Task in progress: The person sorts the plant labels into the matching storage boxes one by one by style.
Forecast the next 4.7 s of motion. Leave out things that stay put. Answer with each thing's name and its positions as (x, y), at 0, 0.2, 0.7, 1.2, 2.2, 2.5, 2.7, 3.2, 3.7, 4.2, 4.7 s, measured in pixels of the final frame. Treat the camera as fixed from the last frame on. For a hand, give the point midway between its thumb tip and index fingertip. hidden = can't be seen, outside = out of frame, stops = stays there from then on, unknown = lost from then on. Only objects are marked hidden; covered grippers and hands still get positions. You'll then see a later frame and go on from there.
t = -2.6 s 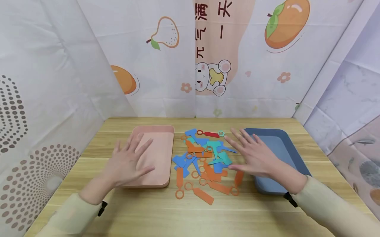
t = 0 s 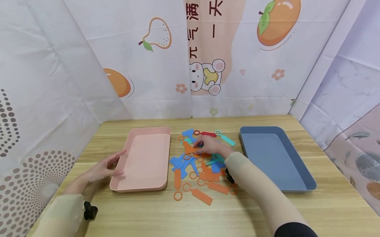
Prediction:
orange ring-top plant label: (192, 151) (193, 151) (193, 150) (193, 150) (194, 145) (188, 137) (181, 136) (156, 148) (144, 165) (146, 171) (146, 171)
right hand: (192, 152) (192, 151) (193, 151) (194, 151) (195, 146) (189, 138) (181, 135) (157, 147) (145, 162) (147, 168) (145, 166)

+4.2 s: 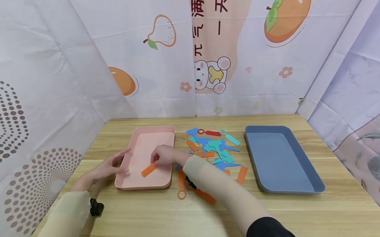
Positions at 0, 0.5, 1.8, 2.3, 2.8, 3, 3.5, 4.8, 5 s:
right hand: (151, 167) (149, 165) (187, 143) (188, 147) (188, 147) (189, 147) (191, 147) stops

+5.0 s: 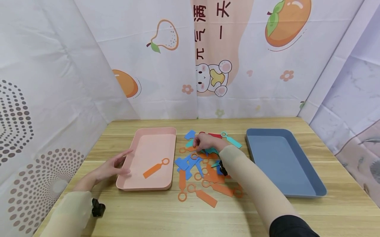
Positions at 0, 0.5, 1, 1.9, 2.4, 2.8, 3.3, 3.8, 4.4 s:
orange ring-top plant label: (192, 149) (192, 148) (192, 147) (182, 137) (164, 148) (154, 158) (153, 164) stops
right hand: (194, 151) (194, 150) (194, 148) (181, 136) (163, 146) (154, 156) (156, 163) (156, 158) (173, 145)

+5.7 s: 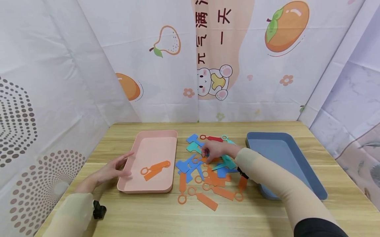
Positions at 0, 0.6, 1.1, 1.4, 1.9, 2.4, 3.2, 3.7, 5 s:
orange ring-top plant label: (205, 159) (206, 160) (206, 159) (207, 159) (207, 159) (200, 155) (177, 141) (158, 149) (162, 164)
right hand: (204, 162) (204, 162) (203, 163) (204, 162) (204, 161) (193, 154) (169, 139) (149, 148) (154, 162)

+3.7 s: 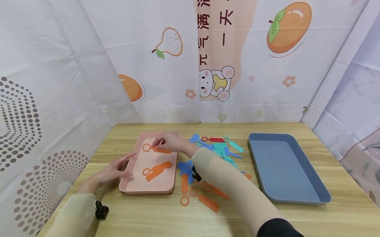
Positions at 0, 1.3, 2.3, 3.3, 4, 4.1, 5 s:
orange ring-top plant label: (160, 149) (164, 165) stops
right hand: (151, 149) (155, 163) (184, 175) (185, 187) (187, 187) (187, 187) (189, 182)

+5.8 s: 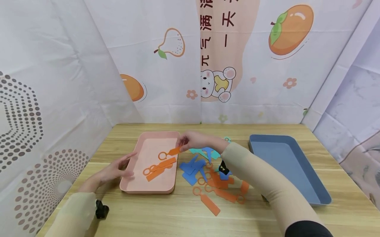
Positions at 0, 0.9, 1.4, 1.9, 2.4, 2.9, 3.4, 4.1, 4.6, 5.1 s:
orange ring-top plant label: (174, 151) (157, 159) (158, 166) stops
right hand: (176, 152) (157, 159) (159, 164) (163, 157) (182, 148) (202, 143) (211, 139) (212, 140) (213, 141) (215, 144)

